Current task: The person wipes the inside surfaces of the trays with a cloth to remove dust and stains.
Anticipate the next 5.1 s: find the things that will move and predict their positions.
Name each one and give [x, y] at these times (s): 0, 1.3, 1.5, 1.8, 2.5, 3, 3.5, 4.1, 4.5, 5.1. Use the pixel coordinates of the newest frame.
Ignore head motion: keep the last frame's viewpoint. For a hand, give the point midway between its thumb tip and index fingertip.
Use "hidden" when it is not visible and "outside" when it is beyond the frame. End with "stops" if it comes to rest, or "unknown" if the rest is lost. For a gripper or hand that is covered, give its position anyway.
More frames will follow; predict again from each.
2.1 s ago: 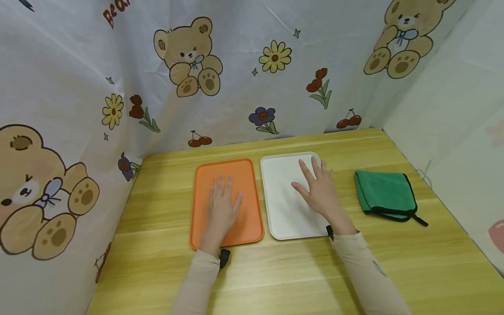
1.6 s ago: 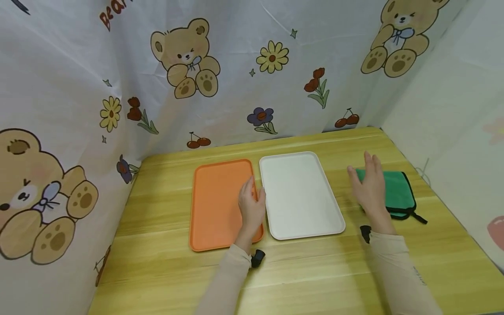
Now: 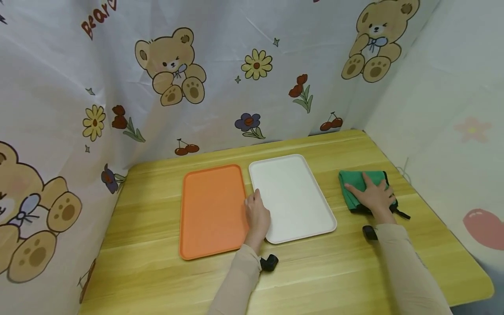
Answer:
green cloth with black trim: [365, 189] [353, 190] [352, 190] [356, 186] [342, 169] [321, 165] [319, 163] [308, 165] [294, 168] [276, 173]
right hand: [361, 178] [355, 183] [358, 182] [366, 177] [353, 158] [329, 157] [323, 154] [312, 155] [298, 158] [277, 164]

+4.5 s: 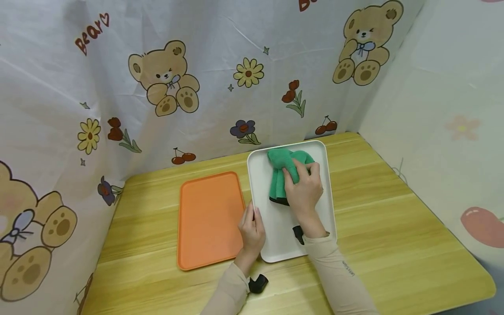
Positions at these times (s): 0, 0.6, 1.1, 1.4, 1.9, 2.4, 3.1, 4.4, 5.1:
green cloth with black trim: [287, 173] [270, 179] [272, 178] [281, 178] [298, 176] [308, 176] [294, 179] [272, 188] [295, 182]
right hand: [292, 163] [272, 170] [274, 170] [282, 169] [302, 166] [313, 165] [298, 170] [274, 179] [297, 172]

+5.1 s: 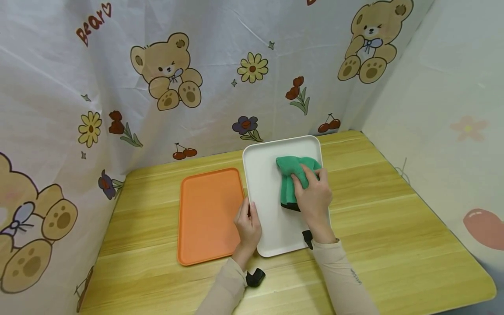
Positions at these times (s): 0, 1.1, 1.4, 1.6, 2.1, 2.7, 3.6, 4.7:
green cloth with black trim: [298, 180] [291, 182] [281, 186] [276, 187] [269, 191] [283, 189] [304, 186] [277, 196]
right hand: [300, 170] [294, 173] [283, 177] [278, 179] [269, 184] [285, 180] [308, 176] [279, 187]

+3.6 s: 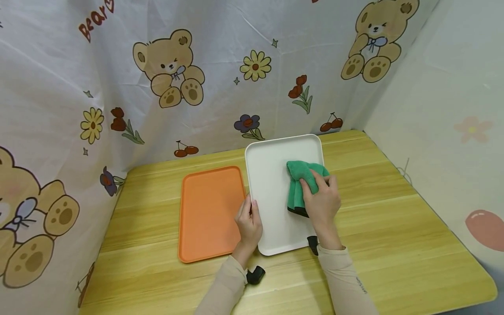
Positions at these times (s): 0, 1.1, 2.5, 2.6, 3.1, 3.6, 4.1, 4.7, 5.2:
green cloth with black trim: [306, 186] [279, 195] [289, 198] [293, 197] [307, 196] [296, 199] [283, 203] [274, 207] [288, 203]
right hand: [309, 175] [281, 186] [291, 189] [295, 188] [310, 186] [299, 190] [284, 195] [275, 200] [289, 195]

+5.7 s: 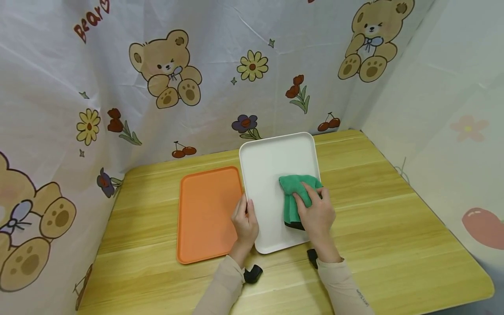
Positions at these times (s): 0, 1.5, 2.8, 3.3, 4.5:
green cloth with black trim: [299, 199] [274, 207] [296, 205] [301, 205] [271, 220]
right hand: [302, 190] [275, 201] [299, 197] [305, 196] [271, 214]

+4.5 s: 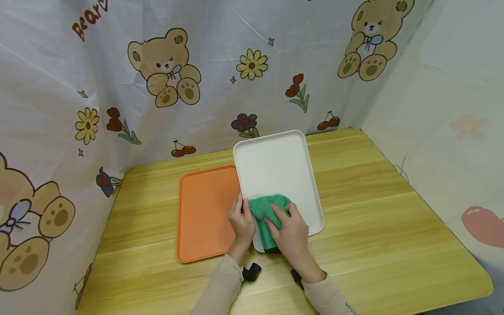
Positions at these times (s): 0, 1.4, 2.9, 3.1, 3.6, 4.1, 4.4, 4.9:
green cloth with black trim: [270, 219] [297, 212] [272, 218] [271, 219] [280, 217] [301, 212] [302, 212] [290, 220]
right hand: [271, 213] [299, 204] [274, 213] [270, 213] [280, 210] [304, 204] [305, 204] [293, 211]

